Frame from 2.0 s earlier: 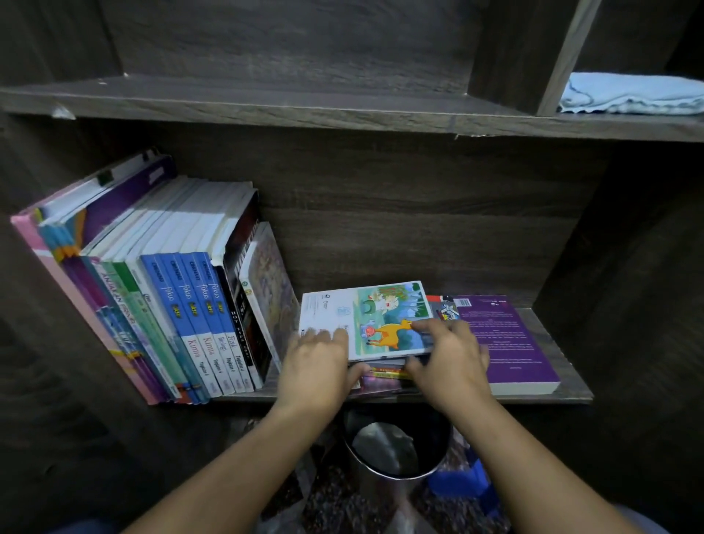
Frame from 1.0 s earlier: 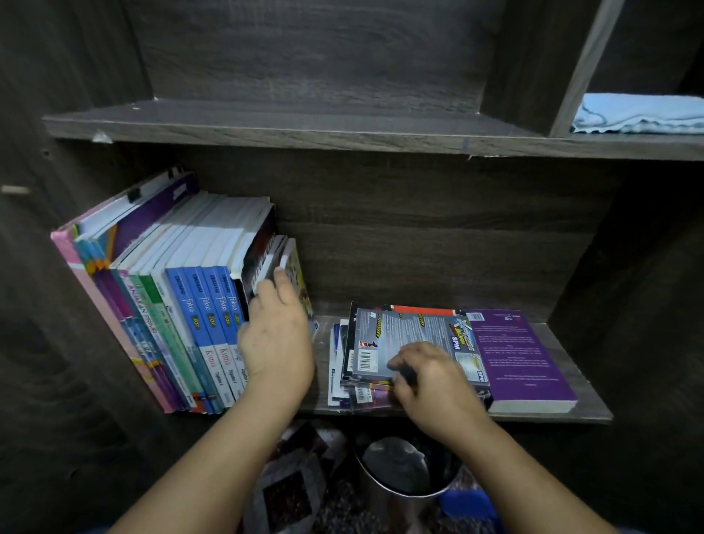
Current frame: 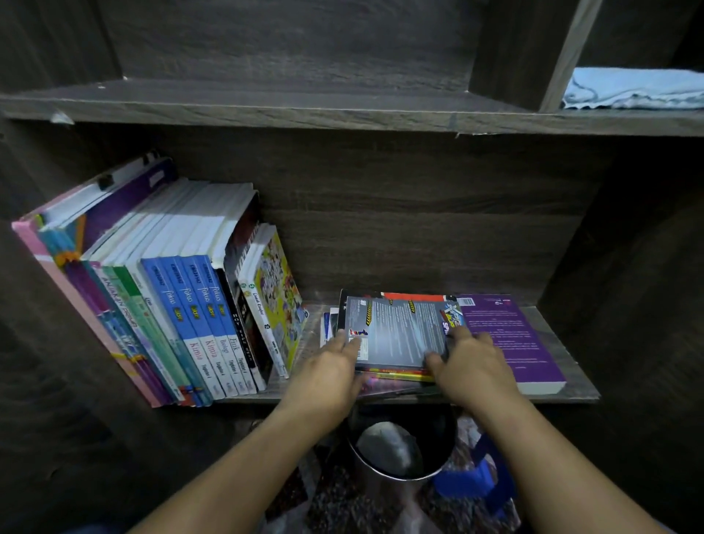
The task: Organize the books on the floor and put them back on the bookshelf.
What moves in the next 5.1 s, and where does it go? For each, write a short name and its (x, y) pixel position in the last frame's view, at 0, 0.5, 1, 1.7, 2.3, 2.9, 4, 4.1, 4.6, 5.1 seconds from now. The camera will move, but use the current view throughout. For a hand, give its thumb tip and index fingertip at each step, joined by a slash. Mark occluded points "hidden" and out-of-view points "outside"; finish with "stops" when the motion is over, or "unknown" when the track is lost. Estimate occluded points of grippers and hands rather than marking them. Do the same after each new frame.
gray comic book: (400, 331) (363, 327) (297, 280) (288, 285) (286, 302) stops
red and black book: (412, 297) (412, 297) (412, 297) (412, 297) (402, 334) (347, 305) (281, 275) (282, 287) stops
yellow and black book: hidden hidden hidden hidden hidden (393, 344) (393, 344) (393, 344) (393, 344) (341, 294)
left hand: (366, 368)/(360, 326) (358, 359)/(355, 327) (301, 312)/(286, 275) (271, 327)/(263, 275) (366, 366)/(352, 331) (362, 349)/(357, 284) (308, 322)/(277, 262) (336, 325)/(311, 283) (368, 375)/(350, 344) (354, 343)/(342, 282)
right hand: (427, 349)/(453, 331) (411, 328)/(418, 303) (380, 352)/(370, 345) (399, 361)/(396, 348) (417, 369)/(447, 339) (401, 312)/(409, 268) (411, 377)/(414, 341) (413, 379)/(417, 341) (419, 362)/(462, 334) (377, 313)/(391, 271)

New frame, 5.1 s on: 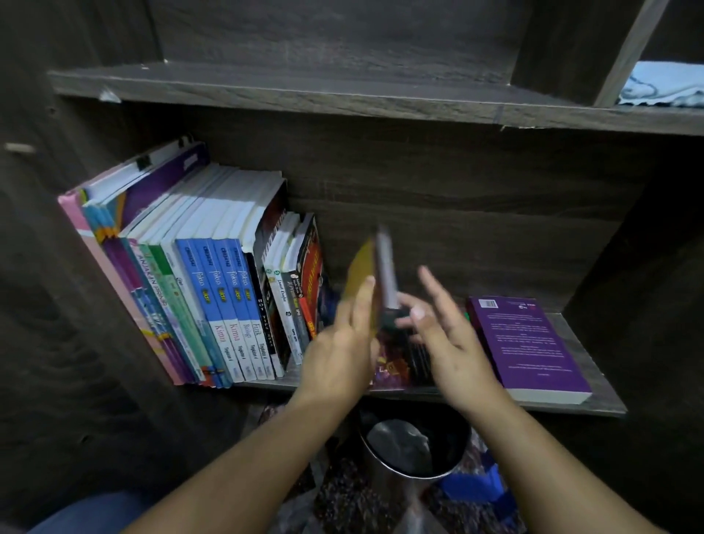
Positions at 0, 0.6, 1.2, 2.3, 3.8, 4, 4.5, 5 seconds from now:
white picture book with cartoon animals: (283, 281) (283, 281) (283, 281) hidden hidden hidden (315, 295) (318, 298)
gray comic book: (294, 286) (294, 286) (294, 286) hidden hidden hidden (329, 292) (333, 294)
red and black book: (309, 281) (309, 281) (309, 281) (303, 222) (249, 363) (216, 376) (212, 379) (270, 299)
yellow and black book: (367, 286) (318, 286) (320, 271) (321, 276) (287, 348) (260, 363) (252, 372) (289, 300)
thin white illustrated book: (275, 279) (275, 279) (275, 279) hidden hidden hidden (307, 293) (311, 295)
left hand: (376, 337)/(368, 275) (296, 336)/(286, 266) (352, 341)/(329, 313) (313, 265)/(303, 252) (262, 316)/(264, 240) (242, 314)/(236, 229) (231, 320)/(233, 239) (267, 295)/(272, 227)
right hand: (404, 308)/(420, 267) (415, 384)/(390, 340) (428, 391)/(424, 338) (421, 391)/(413, 340) (348, 345)/(351, 288) (295, 306)/(283, 242) (326, 280)/(334, 253) (336, 284)/(346, 230)

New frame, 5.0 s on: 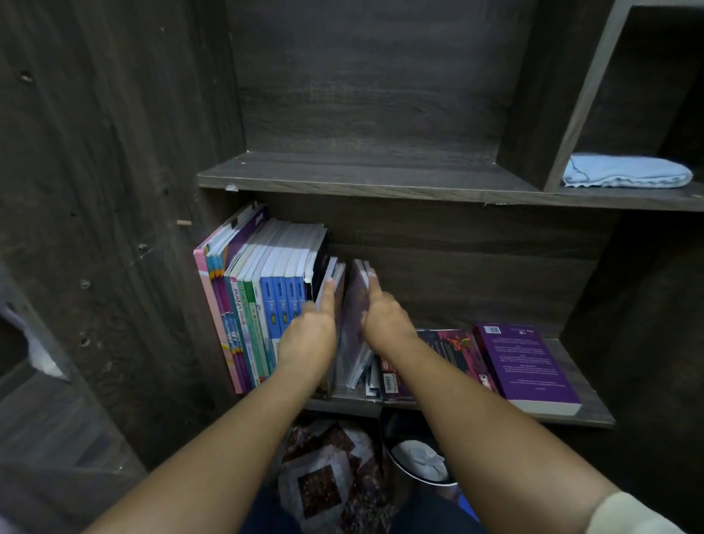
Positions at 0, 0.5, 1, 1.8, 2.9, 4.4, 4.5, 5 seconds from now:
white picture book with cartoon animals: (353, 322) (349, 323) (339, 309) (339, 309) (339, 309) (339, 309) (339, 309) (342, 314)
gray comic book: (363, 319) (357, 324) (343, 320) (353, 310) stops
dark and magenta comic book: (438, 359) (438, 359) (438, 359) (428, 361) (420, 354) (341, 372) (329, 390) (297, 416)
thin white illustrated book: (348, 319) (343, 325) (332, 316) (332, 316) (332, 316) hidden hidden (345, 310)
left hand: (319, 318)/(324, 268) (316, 366)/(317, 305) (311, 354)/(287, 304) (323, 364)/(312, 326) (384, 380)/(378, 373) (322, 339)/(346, 290) (311, 347)/(340, 309) (294, 363)/(314, 314)
right hand: (367, 311)/(374, 269) (348, 311)/(355, 269) (339, 345)/(352, 284) (388, 367)/(386, 330) (470, 357)/(459, 335) (396, 341)/(371, 316) (382, 329)/(367, 302) (336, 316)/(343, 292)

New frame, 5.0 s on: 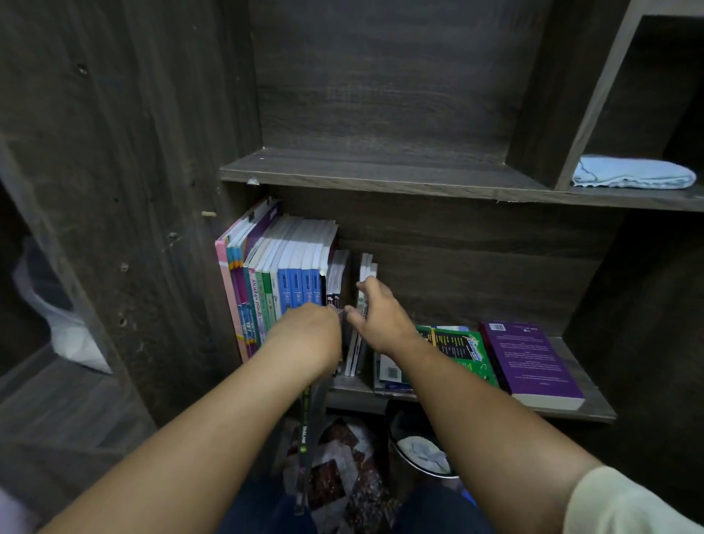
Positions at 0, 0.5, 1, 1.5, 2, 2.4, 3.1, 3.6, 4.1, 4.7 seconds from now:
white picture book with cartoon animals: (362, 303) (379, 314) (376, 312) (371, 313) (354, 308) (354, 308) (354, 308) hidden hidden hidden
gray comic book: (370, 303) (387, 314) (383, 312) (377, 314) (364, 313) (364, 313) (364, 313) hidden hidden hidden
dark and magenta comic book: (315, 402) (351, 325) (353, 319) (348, 314) (348, 314) (348, 314) (348, 314) hidden hidden hidden
green comic book: (440, 356) (440, 356) (440, 356) (440, 356) (440, 356) (440, 355) (435, 322) (376, 300) (380, 303) (379, 306)
thin white illustrated book: (357, 303) (371, 316) (368, 313) (364, 314) (351, 308) (351, 308) (351, 308) hidden hidden hidden
left hand: (312, 351)/(329, 305) (337, 301)/(352, 254) (354, 343)/(343, 292) (326, 341)/(318, 280) (329, 352)/(312, 293) (400, 375)/(399, 362) (426, 354)/(406, 332) (374, 310)/(365, 294) (365, 321)/(361, 274) (364, 320)/(360, 274)
right hand: (349, 308)/(355, 286) (384, 307)/(389, 273) (377, 307)/(381, 271) (367, 328)/(369, 268) (400, 334)/(383, 288) (462, 381)/(445, 360) (463, 342)/(452, 319) (428, 341)/(411, 327) (452, 400)/(443, 364) (435, 370)/(478, 362)

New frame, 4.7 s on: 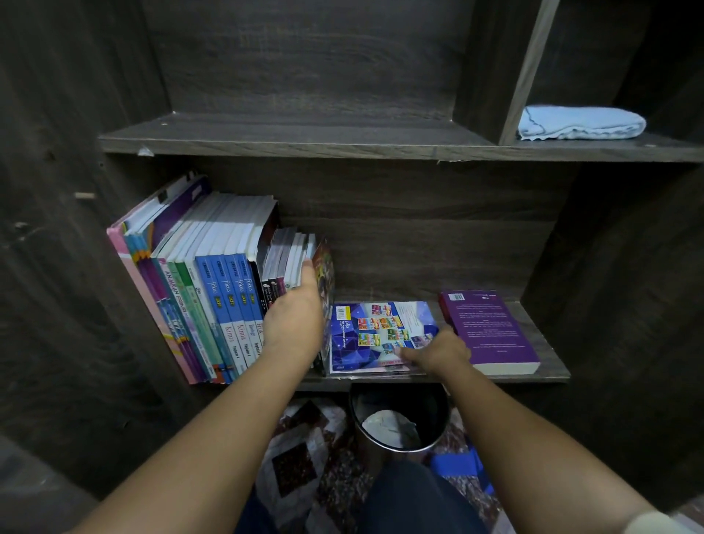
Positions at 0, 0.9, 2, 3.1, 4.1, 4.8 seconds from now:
green comic book: (321, 288) (307, 250) stops
blue and white comic book: (383, 336) (310, 294) (316, 298) (316, 256) stops
multicolored comic book: hidden (383, 340) (379, 337) (327, 296) stops
pink and white comic book: hidden hidden hidden (399, 341) (388, 318) (337, 301)
left hand: (309, 305)/(300, 255) (324, 315)/(311, 254) (324, 307)/(312, 254) (332, 298)/(321, 259) (326, 301)/(320, 253) (314, 314)/(313, 260)
right hand: (392, 349)/(436, 335) (348, 315)/(333, 282) (401, 344)/(442, 339) (344, 335)/(342, 310) (407, 309)/(429, 305) (358, 311)/(333, 265)

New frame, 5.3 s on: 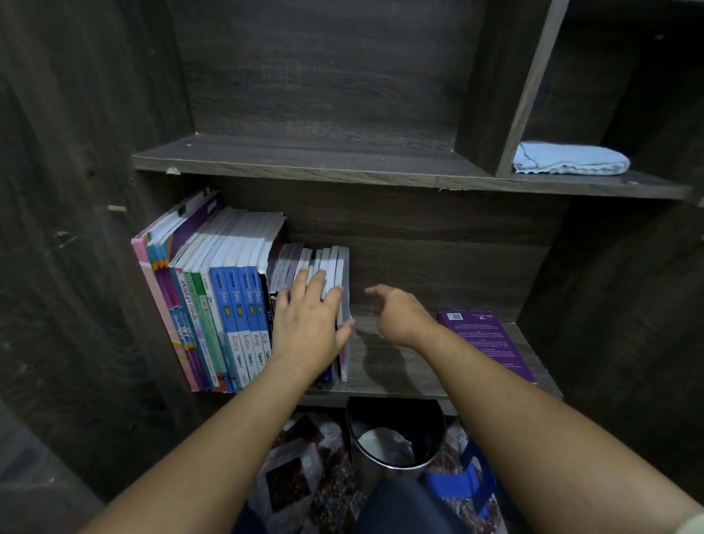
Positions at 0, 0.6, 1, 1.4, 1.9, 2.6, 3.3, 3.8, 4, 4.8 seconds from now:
white picture book with cartoon animals: hidden hidden hidden hidden hidden (352, 309) (332, 309) (318, 314) stops
gray comic book: hidden hidden hidden hidden hidden (357, 312) (339, 312) (326, 316) stops
green comic book: (316, 265) (316, 265) (316, 265) (316, 265) (313, 322) (364, 319) (348, 320) (335, 322) stops
blue and white comic book: (327, 270) (327, 270) (327, 270) (327, 270) (321, 321) (372, 319) (357, 319) (346, 321) stops
multicolored comic book: (334, 297) (333, 298) (335, 306) (306, 373) (198, 447) (296, 332) (301, 309) (296, 314) (296, 314) (296, 350)
pink and white comic book: (344, 312) (344, 312) (349, 307) (328, 368) (247, 410) (316, 335) (312, 315) (306, 318) (306, 318) (309, 355)
thin white illustrated book: hidden hidden hidden hidden hidden (346, 307) (327, 309) (314, 314) stops
left hand: (350, 321)/(335, 287) (352, 302)/(336, 285) (345, 350)/(327, 313) (323, 336)/(324, 273) (249, 347)/(276, 284) (296, 306)/(309, 250) (313, 303)/(284, 282) (288, 331)/(275, 292) (286, 325)/(275, 299) (288, 331)/(287, 274)
right hand: (380, 325)/(364, 286) (370, 320)/(357, 284) (367, 311)/(354, 277) (353, 277)/(338, 277) (286, 299)/(305, 265) (345, 301)/(371, 257) (324, 307)/(343, 257) (317, 297)/(332, 265) (349, 285)/(351, 270) (319, 297)/(328, 273)

